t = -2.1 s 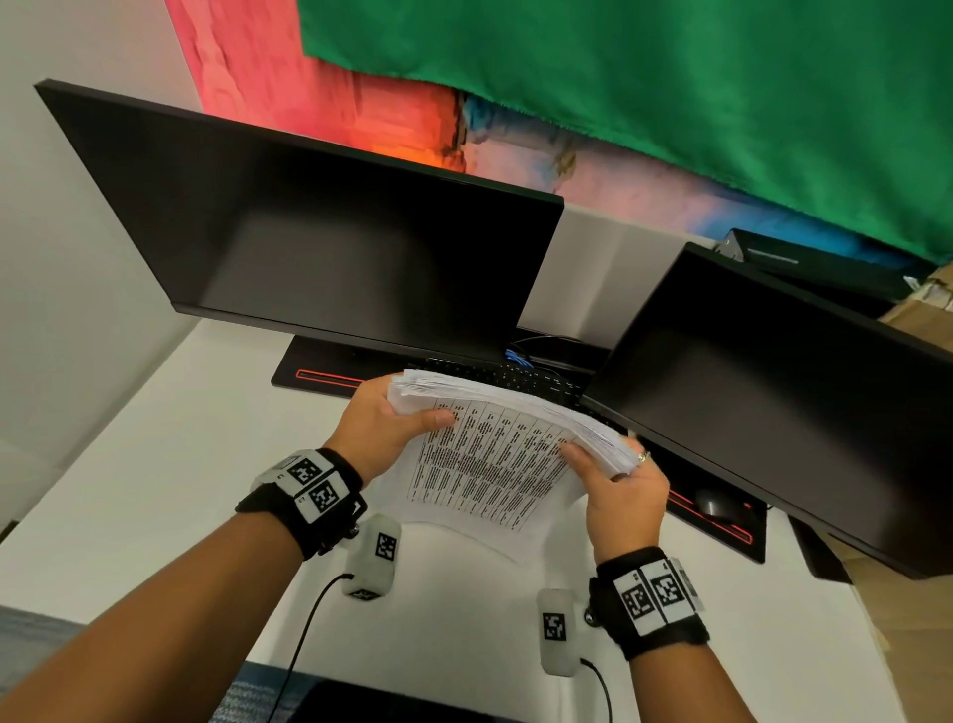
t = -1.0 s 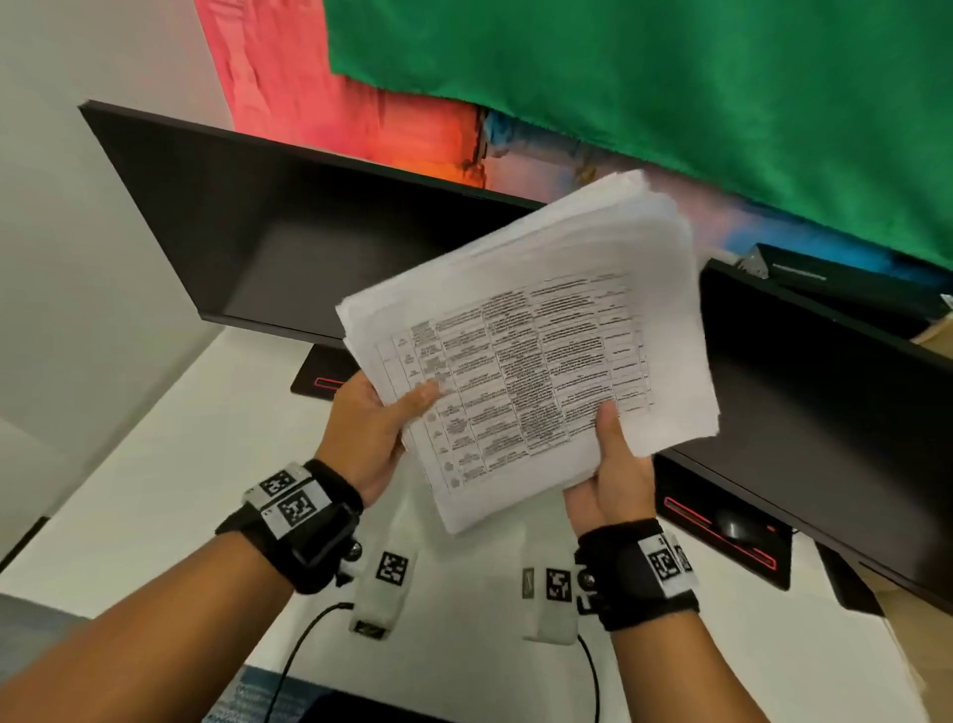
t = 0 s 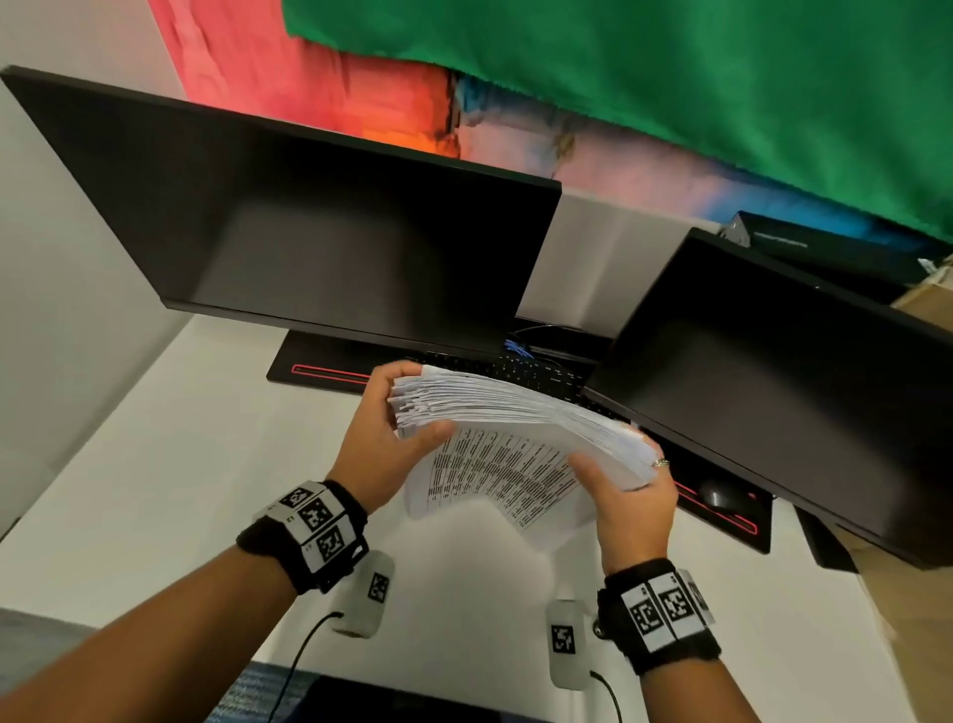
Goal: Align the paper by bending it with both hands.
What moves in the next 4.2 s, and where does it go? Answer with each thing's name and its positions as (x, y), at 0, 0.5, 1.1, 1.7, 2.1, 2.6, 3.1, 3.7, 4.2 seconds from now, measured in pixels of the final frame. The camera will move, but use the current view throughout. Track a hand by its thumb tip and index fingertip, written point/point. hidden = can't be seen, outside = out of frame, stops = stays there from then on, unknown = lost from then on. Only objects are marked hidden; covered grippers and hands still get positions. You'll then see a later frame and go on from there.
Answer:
left hand: (457, 419)/(431, 377) (439, 380)/(432, 357) (448, 356)/(452, 358) (462, 358)/(466, 362) (447, 354)/(454, 346) (458, 412)/(443, 352) (472, 438)/(464, 388) (429, 365)/(442, 355) (463, 441)/(450, 373)
right hand: (572, 460)/(606, 430) (614, 434)/(622, 427) (623, 429)/(620, 425) (609, 430)/(603, 430) (607, 430)/(603, 428) (607, 434)/(632, 420) (565, 468)/(628, 414) (637, 435)/(623, 424) (587, 466)/(626, 415)

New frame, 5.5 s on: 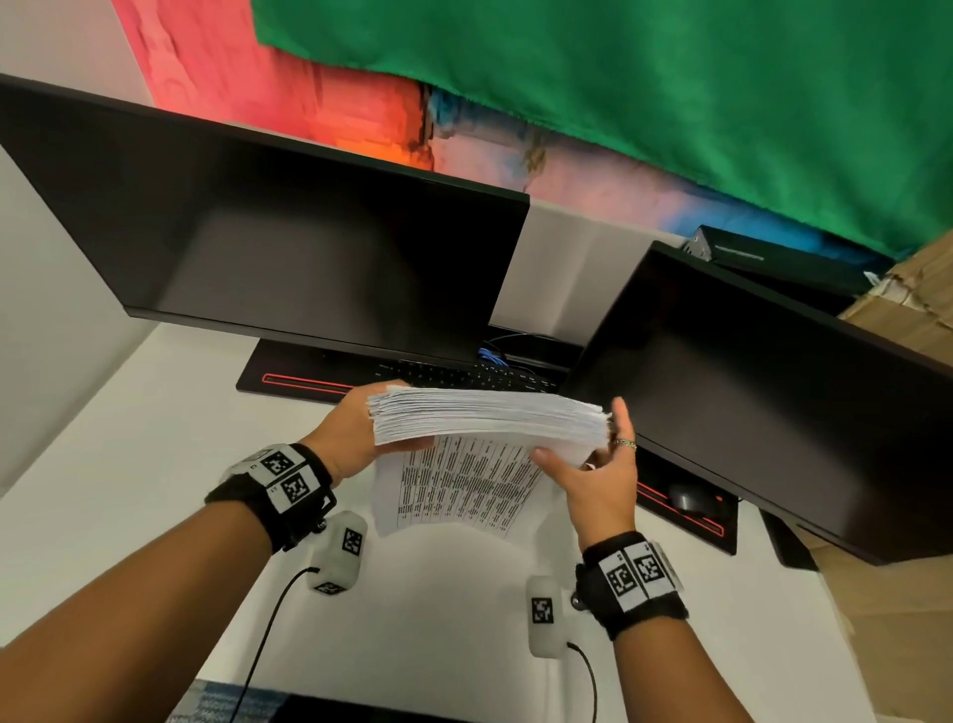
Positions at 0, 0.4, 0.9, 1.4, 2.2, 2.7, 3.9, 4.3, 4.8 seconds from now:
stack of printed white paper: (479, 456) (489, 444) (472, 455) (493, 469) (494, 458) (494, 450) (474, 414) (471, 472) (467, 473)
left hand: (432, 438)/(432, 408) (427, 408)/(418, 382) (351, 365)/(399, 349) (450, 434)/(444, 388) (423, 365)/(436, 365) (436, 379)/(431, 340) (397, 403)/(397, 387) (395, 455)/(400, 436) (385, 424)/(382, 408)
right hand: (531, 461)/(601, 399) (527, 450)/(554, 430) (510, 480)/(530, 456) (544, 459)/(560, 437) (592, 433)/(593, 422) (564, 447)/(597, 416) (545, 432)/(560, 417) (547, 480)/(564, 468) (549, 479)/(552, 467)

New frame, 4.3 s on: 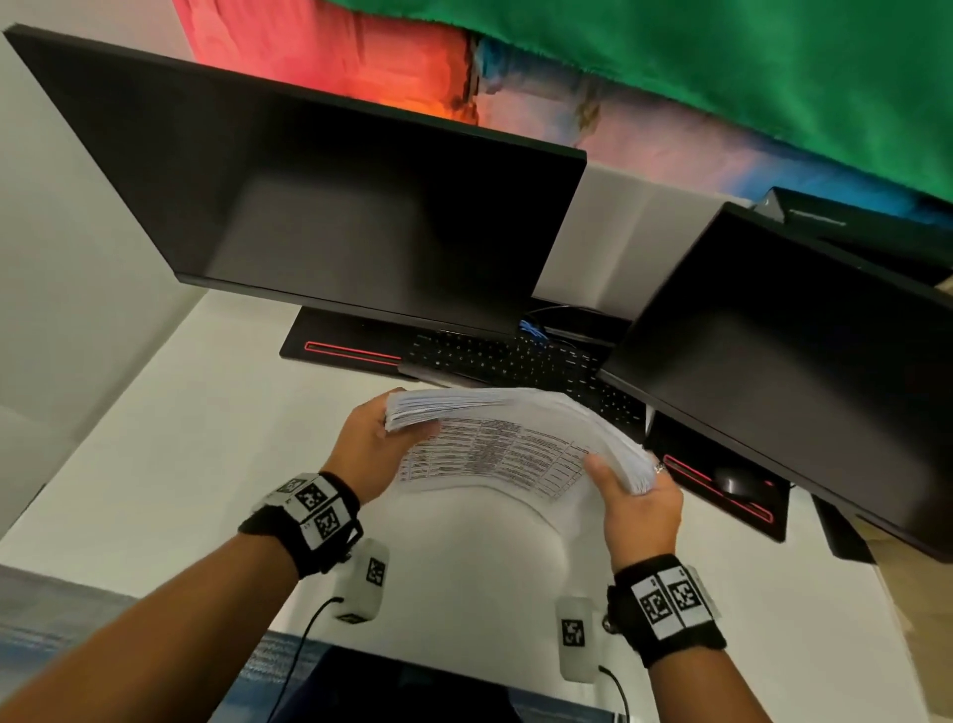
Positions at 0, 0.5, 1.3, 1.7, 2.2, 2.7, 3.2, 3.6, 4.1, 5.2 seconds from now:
left hand: (435, 426)/(440, 407) (427, 395)/(424, 378) (415, 375)/(426, 373) (410, 370)/(420, 378) (420, 378)/(428, 374) (421, 376)/(427, 374) (415, 377)/(431, 376) (423, 375)/(434, 377) (439, 395)/(440, 380) (411, 376)/(422, 355)
right hand: (590, 458)/(609, 446) (593, 457)/(597, 445) (622, 445)/(627, 440) (624, 436)/(634, 431) (629, 448)/(636, 441) (634, 444)/(634, 436) (632, 439)/(638, 431) (637, 438)/(639, 431) (599, 457)/(639, 430) (637, 444)/(637, 433)

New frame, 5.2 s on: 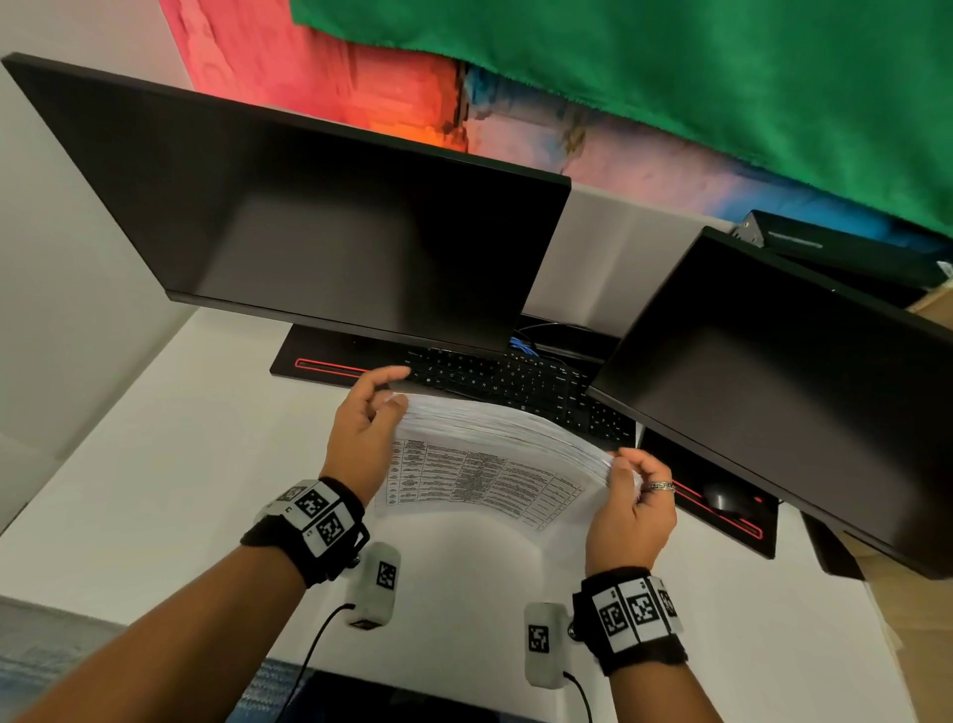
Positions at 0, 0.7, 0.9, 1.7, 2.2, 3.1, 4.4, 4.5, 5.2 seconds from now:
stack of printed white paper: (497, 462) (504, 468) (506, 473) (510, 484) (509, 478) (540, 399) (515, 458) stops
left hand: (401, 394)/(412, 373) (444, 451)/(435, 438) (452, 470)/(432, 415) (436, 434)/(430, 429) (423, 407)/(427, 392) (453, 398)/(454, 380) (441, 364)/(451, 344) (442, 365)/(451, 345) (472, 431)/(460, 382)
right hand: (625, 462)/(625, 451) (583, 472)/(601, 461) (582, 490)/(617, 468) (612, 480)/(620, 470) (589, 485)/(611, 477) (582, 432)/(600, 418) (626, 439)/(617, 420) (625, 442)/(615, 424) (560, 467)/(592, 444)

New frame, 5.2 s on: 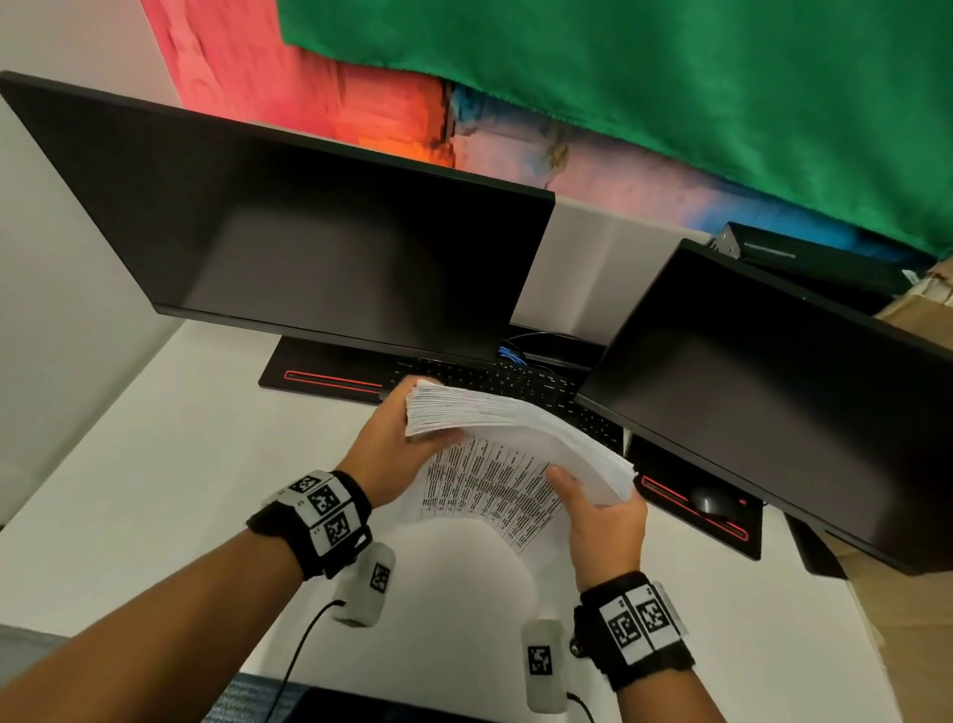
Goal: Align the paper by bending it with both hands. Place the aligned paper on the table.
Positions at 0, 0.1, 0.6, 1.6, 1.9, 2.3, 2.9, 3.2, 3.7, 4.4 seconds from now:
stack of printed white paper: (503, 467) (510, 463) (491, 432) (515, 477) (513, 489) (507, 501) (514, 501) stops
left hand: (462, 439)/(450, 392) (460, 428)/(449, 388) (440, 402)/(438, 380) (431, 464)/(428, 442) (438, 479)/(419, 458) (403, 453)/(416, 442) (399, 440)/(414, 431) (398, 435)/(413, 429) (400, 438)/(416, 433) (407, 432)/(418, 425)
right hand: (550, 473)/(580, 450) (559, 462)/(583, 442) (578, 455)/(675, 425) (574, 495)/(601, 482) (577, 515)/(605, 495) (622, 495)/(627, 475) (631, 512)/(631, 482) (591, 515)/(601, 504) (597, 518)/(606, 509) (592, 510)/(606, 493)

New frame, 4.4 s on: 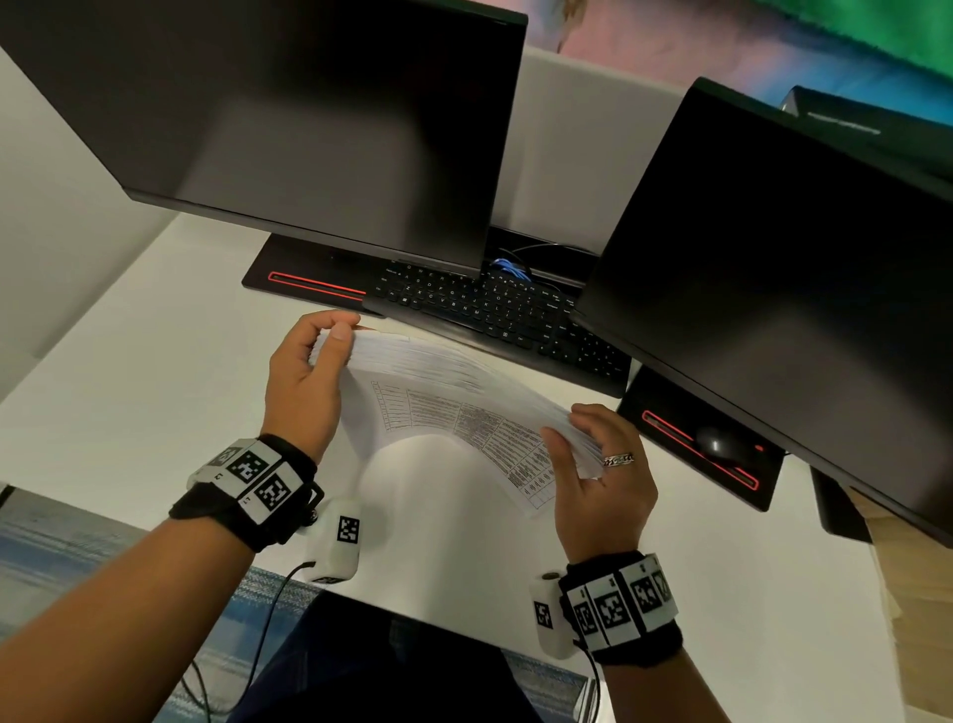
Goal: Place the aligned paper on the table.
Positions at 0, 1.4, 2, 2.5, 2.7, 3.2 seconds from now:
stack of printed white paper: (462, 408) (448, 393) (469, 397) (460, 453) (459, 455) (367, 389)
left hand: (343, 326)/(361, 322) (337, 317)/(368, 323) (378, 366)/(369, 347) (373, 414)/(374, 403) (361, 424)/(359, 414) (269, 368)/(274, 371)
right hand: (552, 431)/(571, 414) (501, 440)/(547, 352) (531, 442)/(557, 424) (537, 461)/(548, 443) (536, 464)/(546, 454) (453, 407)/(461, 400)

